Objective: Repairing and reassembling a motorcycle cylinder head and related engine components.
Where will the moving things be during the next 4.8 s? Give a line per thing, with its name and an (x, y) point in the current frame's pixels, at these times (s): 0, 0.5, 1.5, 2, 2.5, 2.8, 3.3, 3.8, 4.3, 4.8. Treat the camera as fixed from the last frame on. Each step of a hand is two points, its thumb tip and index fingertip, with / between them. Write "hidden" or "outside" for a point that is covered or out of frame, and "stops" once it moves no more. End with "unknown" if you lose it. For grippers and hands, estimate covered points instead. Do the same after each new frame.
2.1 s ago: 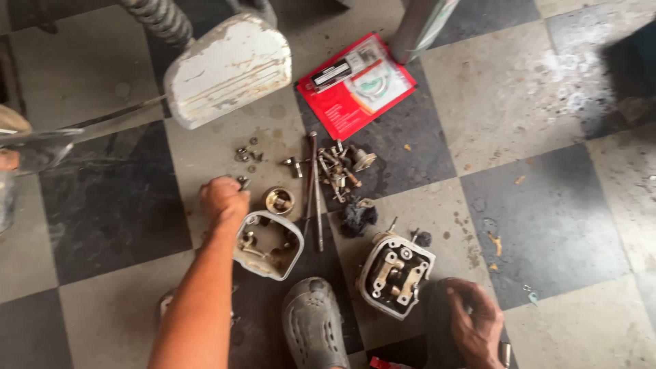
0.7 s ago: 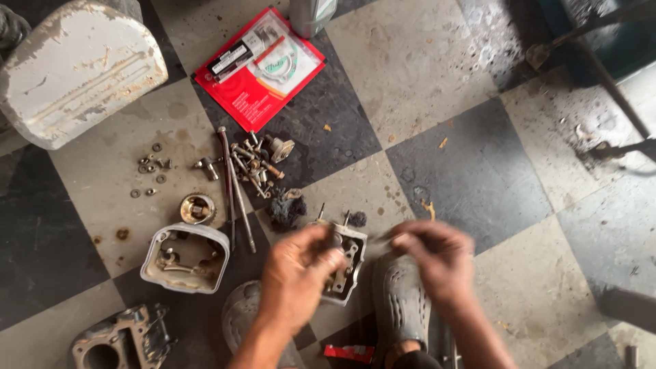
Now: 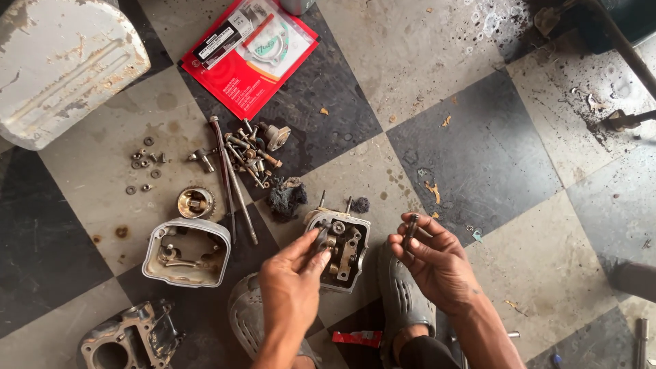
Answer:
steel rocker arm: (322, 236) (339, 239) (341, 237) (339, 236) (335, 238) (334, 237) stops
short steel rocker shaft: (410, 232) (405, 232) (401, 232) (400, 233) (400, 234) (399, 233) (399, 231) (397, 230) (386, 242) (383, 250)
left hand: (331, 254)/(320, 233) (341, 253)/(331, 243) (339, 252)/(333, 257) (341, 253)/(332, 260) (339, 253)/(319, 255) (336, 252)/(319, 257) (333, 255)/(320, 260) (293, 257)/(285, 255) (382, 268)/(368, 241) (370, 259)/(370, 247)
right hand: (412, 238)/(407, 218) (409, 238)/(402, 219) (404, 237)/(399, 223) (404, 236)/(401, 223) (405, 238)/(402, 224) (403, 237)/(402, 222) (403, 236)/(400, 218) (402, 233)/(399, 208) (400, 241)/(395, 224) (395, 257)/(393, 240)

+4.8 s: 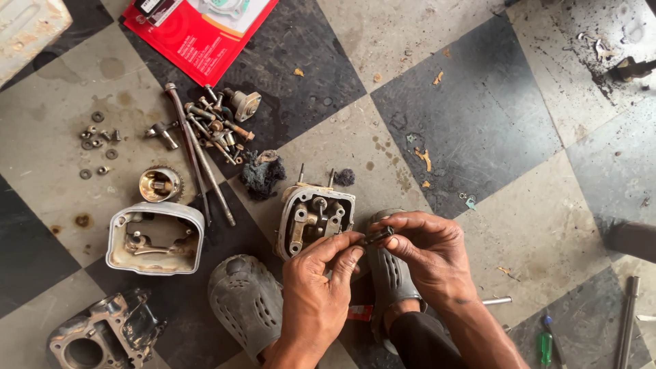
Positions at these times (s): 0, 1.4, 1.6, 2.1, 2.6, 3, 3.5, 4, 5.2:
short steel rocker shaft: (376, 237) (366, 255) (368, 253) (379, 205) (398, 195) (398, 194) (383, 207) (351, 226) (342, 228)
left hand: (361, 247)/(361, 234) (364, 264)/(362, 241) (357, 257)/(358, 243) (329, 199)/(331, 179) (196, 230)/(191, 215) (216, 222)/(208, 209) (234, 224)/(228, 212) (312, 197)/(307, 182) (320, 205)/(318, 191)
right hand: (389, 243)/(387, 225) (383, 245)/(377, 253) (404, 237)/(373, 245) (398, 214)/(397, 207) (413, 206)/(411, 203) (413, 207)/(411, 203) (398, 219)/(394, 214) (366, 234)/(366, 230) (353, 235)/(351, 231)

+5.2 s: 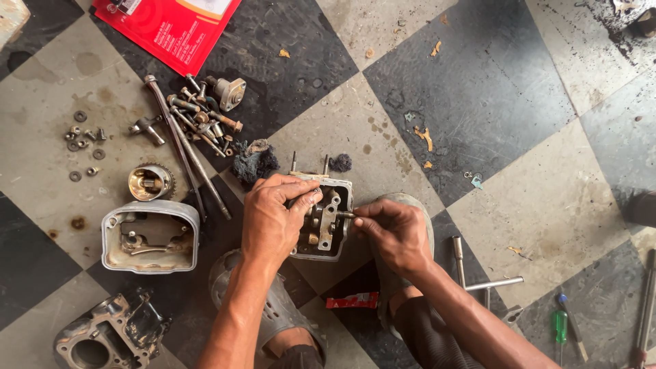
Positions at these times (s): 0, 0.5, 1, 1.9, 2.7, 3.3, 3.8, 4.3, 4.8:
aluminium cylinder head: (317, 217) (316, 214) (316, 213) (313, 210) (313, 212) (308, 210) (308, 210) (317, 210) (328, 207)
left hand: (317, 194)/(315, 180) (317, 194)/(315, 180) (313, 191)/(313, 177) (313, 188)/(312, 175) (313, 190)/(312, 176) (309, 189)/(307, 181) (304, 190)/(303, 183) (307, 196)/(303, 188) (326, 193)/(315, 180)
right hand: (358, 220)/(356, 216) (355, 219)/(362, 218) (355, 212)/(354, 213) (337, 214)/(341, 211) (340, 213)/(342, 209) (332, 249)/(330, 212) (339, 260)/(331, 211) (373, 219)/(379, 180) (507, 324)/(512, 312)

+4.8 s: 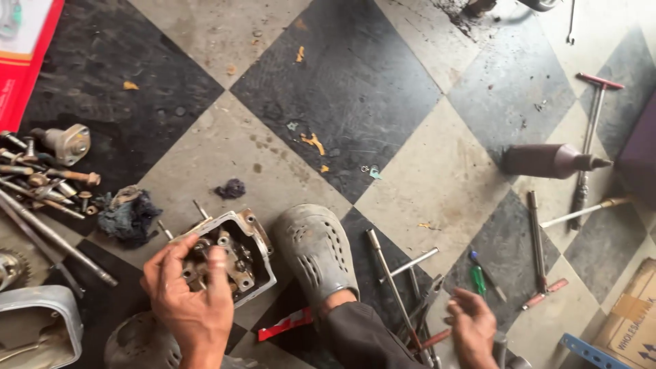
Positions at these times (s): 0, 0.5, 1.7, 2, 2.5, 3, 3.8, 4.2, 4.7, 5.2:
aluminium cylinder head: (223, 261) (223, 259) (223, 256) (233, 261) (234, 262) (230, 259) (233, 252) (232, 250) (228, 258) (238, 248)
steel T-handle socket wrench: (412, 272) (412, 272) (412, 272) (410, 261) (454, 251) (421, 212) (260, 210) (281, 182) (374, 200) (375, 194)
steel combination pliers: (429, 297) (429, 297) (429, 297) (431, 304) (433, 313) (395, 271) (436, 241) stops
green-handled screwdriver: (479, 282) (479, 282) (479, 282) (479, 282) (479, 282) (479, 282) (479, 282) (479, 282) (479, 282) (449, 261)
left hand: (213, 250)/(198, 239) (231, 244)/(200, 232) (268, 285)/(164, 237) (206, 254)/(200, 239) (202, 252)/(199, 240) (263, 279)/(189, 231) (269, 267)/(185, 234) (267, 265)/(183, 233) (260, 272)/(186, 241) (268, 264)/(199, 231)
right hand: (447, 303)/(449, 289) (466, 284)/(485, 280) (395, 283)/(406, 276) (414, 276)/(427, 271) (453, 266)/(462, 263) (420, 206)/(400, 195) (312, 225)/(291, 197) (312, 224)/(296, 194) (381, 234)/(385, 207) (450, 270)/(457, 256)

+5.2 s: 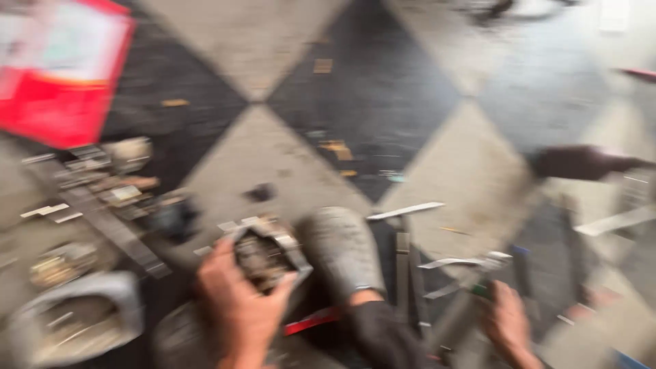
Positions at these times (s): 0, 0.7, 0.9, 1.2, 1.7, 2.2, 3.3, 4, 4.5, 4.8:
aluminium cylinder head: (262, 258) (268, 255) (268, 251) (270, 254) (268, 265) (268, 265) (268, 265) (267, 270) (263, 230) (237, 219)
steel rocker arm: outside outside outside outside outside outside outside outside outside (5, 197)
short steel rocker shaft: outside outside outside outside outside outside outside outside outside (21, 204)
steel combination pliers: (474, 265) (474, 265) (474, 265) (474, 265) (474, 265) (494, 258) (465, 179) (464, 235) stops
green-handled screwdriver: (482, 291) (310, 197) (298, 200) (293, 201) (310, 205) (321, 202) (291, 181) (365, 182) (329, 176) (329, 176)
left hand: (290, 278)/(226, 239) (290, 273)/(221, 241) (291, 272)/(225, 237) (304, 270)/(220, 224) (290, 233)/(290, 225) (300, 229)/(300, 223) (287, 213)/(289, 219) (328, 297)/(274, 235) (232, 264)/(246, 188) (57, 197)/(21, 159)
right hand: (482, 301)/(491, 286) (322, 193)/(342, 170) (314, 196)/(333, 172) (307, 200)/(326, 170) (405, 231)/(423, 218) (456, 256)/(507, 264) (447, 214)/(468, 172) (364, 166)/(361, 161) (360, 172)/(380, 155) (377, 182)/(382, 169)

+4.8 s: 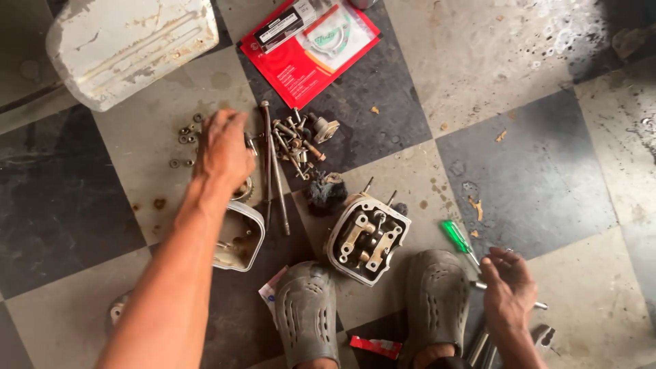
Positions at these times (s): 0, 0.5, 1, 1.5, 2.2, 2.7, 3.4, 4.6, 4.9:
steel rocker arm: (247, 138) (240, 136) (363, 319) (360, 332) (355, 308) (353, 303) (343, 283) (353, 266) (352, 265)
short steel rocker shaft: (252, 148) hidden hidden hidden (372, 298) (367, 290) (353, 293) (354, 286) (354, 285)
left hand: (239, 149)/(241, 112) (245, 137)/(242, 127) (367, 336)/(364, 326) (354, 336)/(347, 291) (357, 324)/(351, 288) (357, 318)/(348, 278) (333, 296)/(310, 260) (348, 279)/(349, 278) (346, 273)/(350, 278)
right hand: (486, 261)/(491, 251) (491, 260)/(493, 252) (371, 327)/(357, 307) (365, 345)/(359, 320) (371, 306)/(368, 292) (364, 298)/(357, 285) (350, 302)/(356, 304) (343, 286)/(354, 294) (344, 290)/(351, 282)

